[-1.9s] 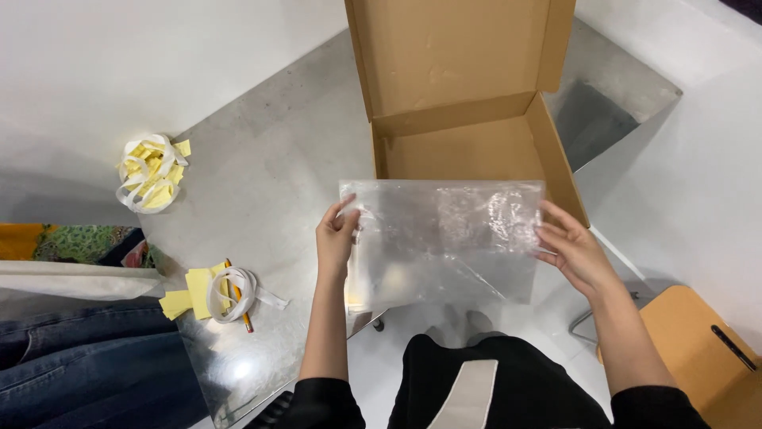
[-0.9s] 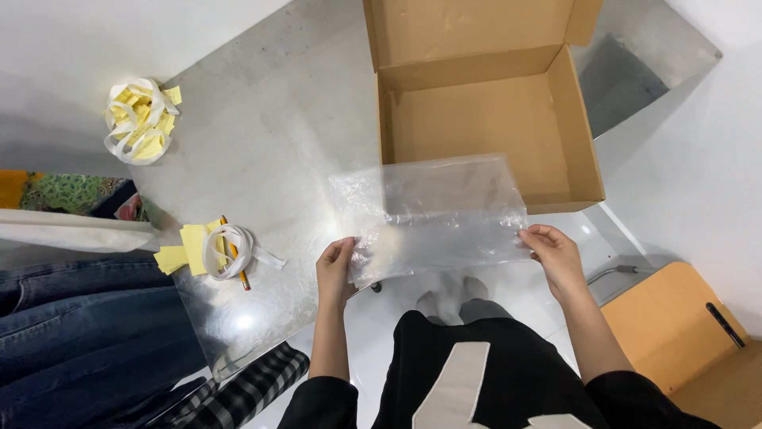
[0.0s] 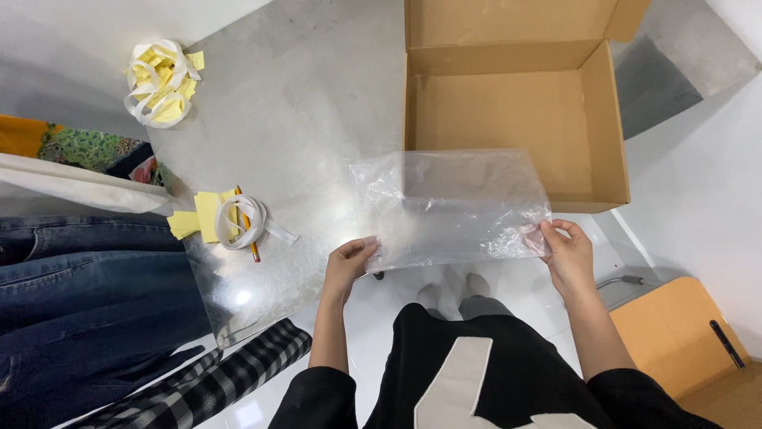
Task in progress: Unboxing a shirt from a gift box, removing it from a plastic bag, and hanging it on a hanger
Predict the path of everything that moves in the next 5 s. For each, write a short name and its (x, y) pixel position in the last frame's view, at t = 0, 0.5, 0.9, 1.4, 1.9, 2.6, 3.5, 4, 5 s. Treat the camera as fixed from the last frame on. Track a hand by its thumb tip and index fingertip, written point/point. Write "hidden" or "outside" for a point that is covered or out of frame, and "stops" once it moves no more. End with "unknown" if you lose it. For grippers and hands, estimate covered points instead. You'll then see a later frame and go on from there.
clear plastic bag: (450, 209) (450, 209) (449, 209) (462, 197) (587, 188) (741, 55) (700, 4) (692, 6) outside
left hand: (382, 244)/(376, 242) (365, 234)/(354, 223) (365, 226)/(369, 213) (371, 216)/(379, 195) (477, 176)/(502, 158) (690, 5)/outside (652, 49)/(619, 48) (625, 71)/(590, 61) (664, 62)/(631, 45)
right hand: (545, 222)/(550, 223) (529, 223)/(533, 218) (525, 222)/(525, 219) (547, 212)/(547, 199) (665, 220)/(655, 216) outside/(761, 100) (735, 67)/(734, 72) (700, 25)/outside (660, 51)/(664, 23)

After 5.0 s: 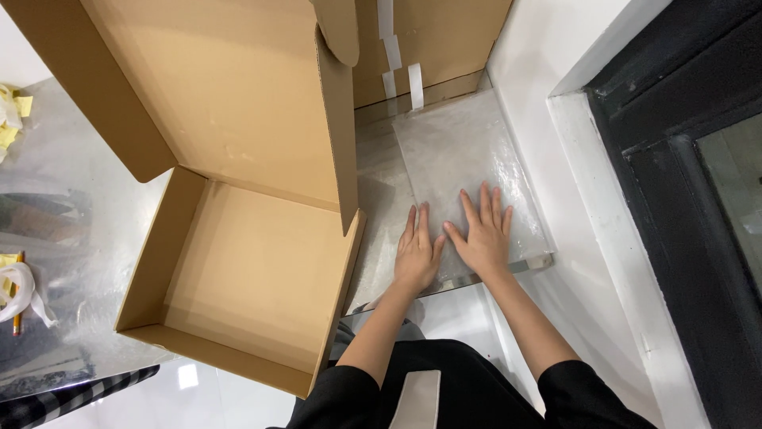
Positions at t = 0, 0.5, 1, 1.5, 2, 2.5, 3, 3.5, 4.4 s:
clear plastic bag: (470, 185) (468, 190) (462, 196) (392, 243) stops
flat cardboard box with hinged lid: (250, 224) (250, 224) (250, 224) (250, 224) (253, 237) (256, 230) (269, 258) (273, 241) (280, 257)
left hand: (444, 237)/(424, 207) (447, 259)/(433, 220) (436, 274)/(433, 237) (131, 272)/(135, 263) (127, 300)/(139, 287) (132, 283)/(149, 270) (90, 278)/(126, 254) (147, 295)/(154, 259) (142, 301)/(156, 303)
right hand: (445, 223)/(462, 191) (450, 226)/(465, 194) (458, 225)/(461, 198) (416, 197)/(420, 186) (311, 118)/(360, 93) (293, 266)/(319, 233) (323, 374)/(321, 383) (334, 377)/(368, 362) (336, 328)/(358, 328)

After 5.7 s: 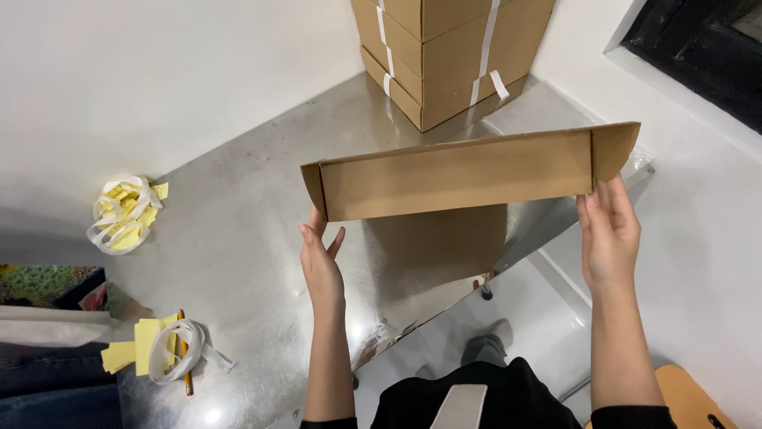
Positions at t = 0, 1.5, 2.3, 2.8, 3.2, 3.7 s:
flat cardboard box with hinged lid: (462, 174) (436, 212) (286, 231) (229, 181) (209, 168) (201, 170)
left hand: (301, 226)/(320, 195) (290, 254)/(290, 229) (244, 313)/(221, 333) (244, 250)/(216, 268) (247, 257)/(213, 242) (251, 250)/(217, 226)
right hand: (590, 196)/(606, 159) (598, 208)/(608, 176) (373, 243)/(372, 222) (306, 189)/(304, 173) (282, 181)/(279, 165) (276, 186)/(272, 167)

